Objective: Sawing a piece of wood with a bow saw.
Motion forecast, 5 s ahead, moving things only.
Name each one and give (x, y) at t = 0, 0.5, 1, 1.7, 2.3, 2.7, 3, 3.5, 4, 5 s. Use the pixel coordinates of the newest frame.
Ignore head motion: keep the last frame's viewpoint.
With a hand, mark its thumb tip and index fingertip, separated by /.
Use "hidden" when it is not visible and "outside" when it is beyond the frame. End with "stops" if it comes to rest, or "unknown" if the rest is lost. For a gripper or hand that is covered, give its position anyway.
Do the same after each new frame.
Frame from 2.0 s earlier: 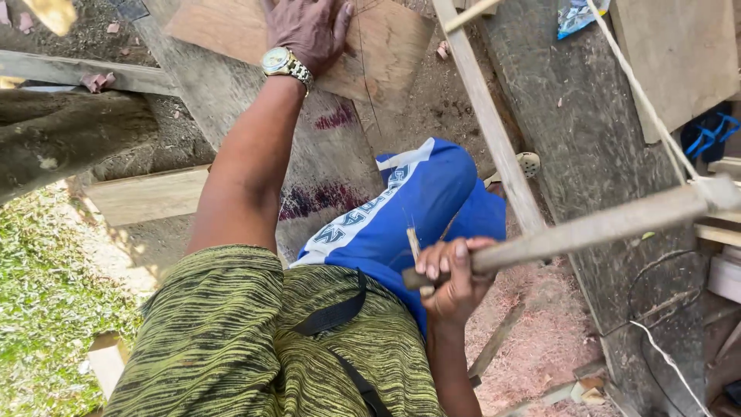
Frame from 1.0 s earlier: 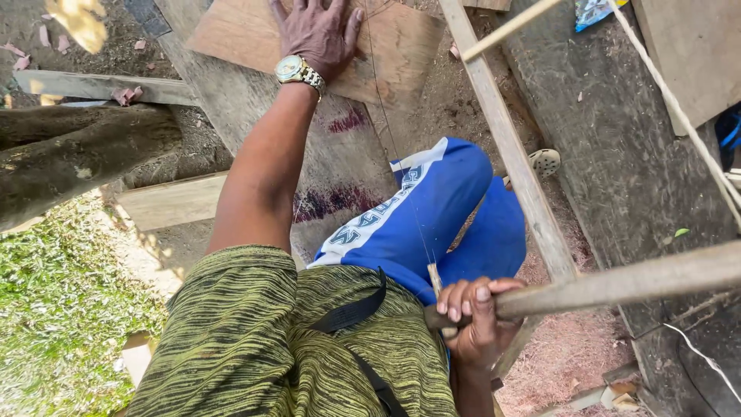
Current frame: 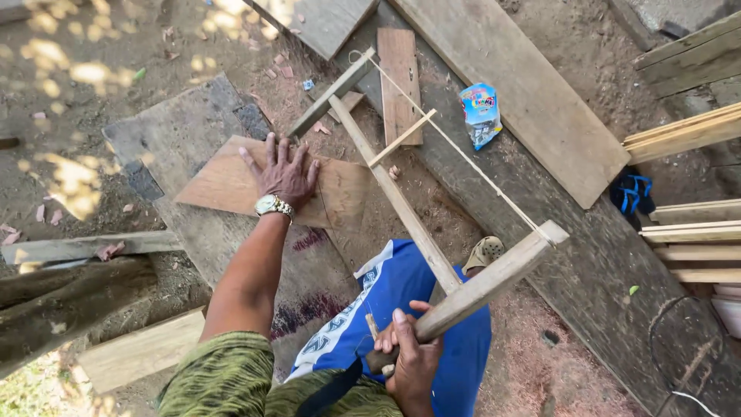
wooden bow saw: (396, 197) (416, 222) (405, 203) (429, 227) (411, 209) (428, 233) (436, 249) (442, 263) (423, 230) (444, 261)
left hand: (315, 163)/(304, 145) (318, 161)/(305, 148) (323, 166)/(312, 154) stops
right hand: (398, 316)/(411, 305) (428, 360)/(438, 364) (408, 310)/(417, 313) (445, 372)/(452, 375) (393, 283)/(402, 289) (421, 339)/(431, 341) (444, 391)/(453, 390) (449, 413)/(460, 409) (405, 315)/(415, 317) (444, 387)/(454, 384)

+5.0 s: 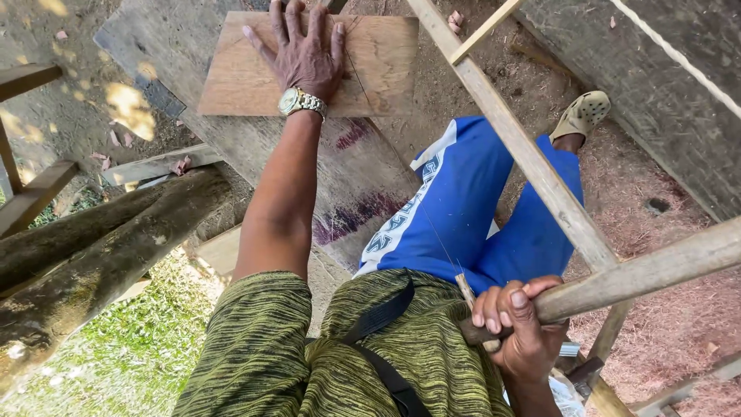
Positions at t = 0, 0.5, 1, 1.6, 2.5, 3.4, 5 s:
wooden bow saw: (515, 137) (499, 104) (447, 58) (489, 92) (473, 59) (411, 4) outside
left hand: (340, 26)/(323, 7) (335, 23)/(318, 7) (332, 30)/(314, 13) (338, 24)/(320, 7) (338, 19)/(322, 6) (338, 9)/outside outside
right hand: (515, 293)/(527, 290) (491, 235)/(505, 232) (451, 183)/(463, 190) (516, 274)/(525, 273) (472, 189)/(484, 195) (468, 131)/(474, 138) (539, 53)/(548, 78)

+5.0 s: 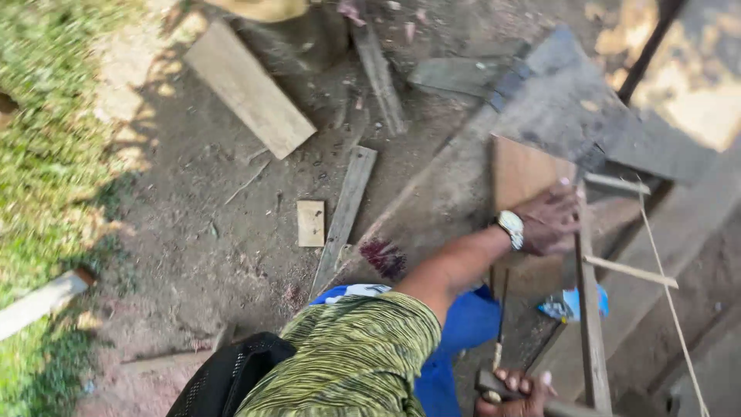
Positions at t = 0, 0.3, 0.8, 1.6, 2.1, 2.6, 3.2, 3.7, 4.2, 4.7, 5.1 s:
wooden bow saw: (591, 295) (555, 292) (534, 318) (534, 294) (516, 326) (518, 319) (520, 331) (520, 316) (524, 321) (509, 336) (523, 306)
left hand: (563, 245)/(577, 220) (518, 227)/(529, 203) (519, 198)/(523, 176) (522, 193)/(530, 171) (522, 194)/(532, 172) (521, 197)/(527, 176) stops
right hand: (540, 378)/(531, 387) (503, 354)/(501, 361) (472, 372)/(472, 377) (478, 320)/(474, 326) (459, 377)/(461, 382) (457, 363)/(459, 368) (461, 382)/(464, 386) (461, 351)/(461, 356) (469, 351)/(467, 357) (446, 389)/(450, 393) (482, 311)/(475, 318)

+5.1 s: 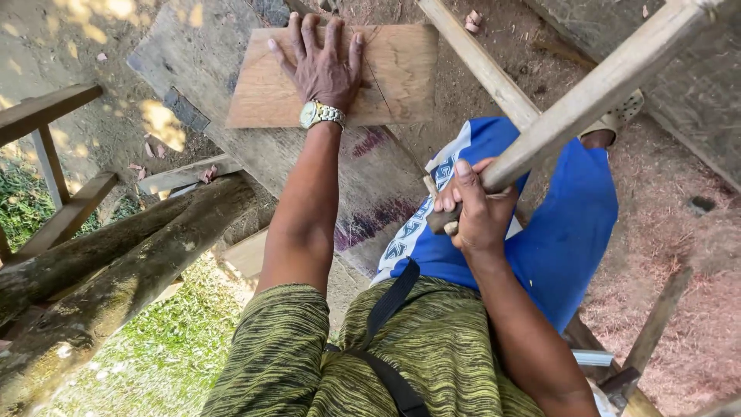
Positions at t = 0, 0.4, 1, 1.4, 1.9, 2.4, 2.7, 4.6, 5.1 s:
wooden bow saw: (496, 81) (525, 126) (507, 100) (526, 123) (533, 133) (513, 108) (549, 150) (476, 60) (526, 111)
right hand: (461, 164)/(474, 172) (515, 261)/(530, 259) (477, 200)/(491, 203) (509, 246)/(524, 245) (518, 272)/(533, 269) (484, 210)/(496, 217) (548, 313)/(563, 307) (481, 180)/(492, 183) (553, 300)/(564, 301)

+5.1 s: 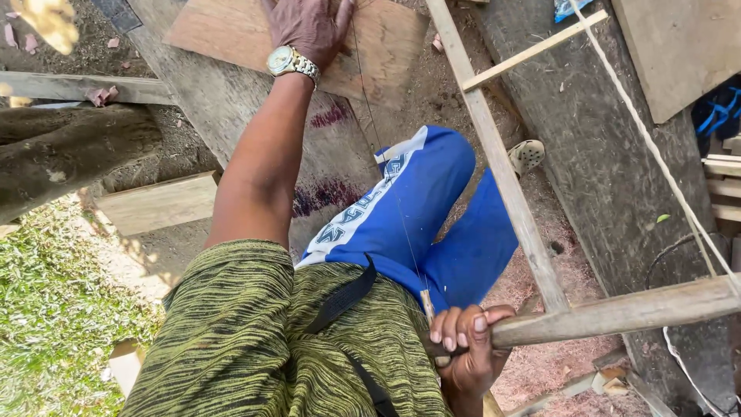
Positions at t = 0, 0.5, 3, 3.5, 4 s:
wooden bow saw: (498, 156) (475, 101) (459, 82) (480, 124) (483, 136)
right hand: (478, 319)/(486, 321) (440, 202)/(447, 211) (427, 181)/(436, 189) (455, 246)/(466, 248) (456, 264)/(466, 265)

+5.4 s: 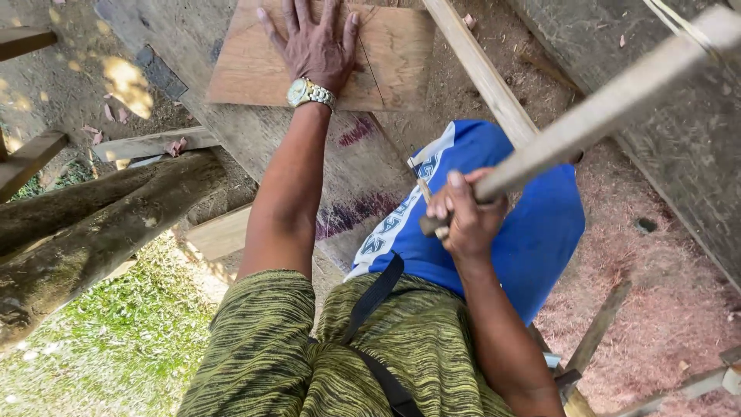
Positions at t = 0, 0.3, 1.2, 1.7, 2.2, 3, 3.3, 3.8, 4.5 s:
wooden bow saw: (492, 81) (494, 75) (498, 88) (515, 115) (519, 128) (540, 156) (536, 153) (504, 92) (533, 157)
right hand: (458, 181)/(472, 183) (454, 170)/(467, 176) (471, 188)/(483, 191) (496, 237)/(509, 239) (504, 266)/(517, 264) (528, 310)/(542, 306) (520, 296)/(532, 293) (463, 180)/(476, 186) (519, 298)/(532, 293)

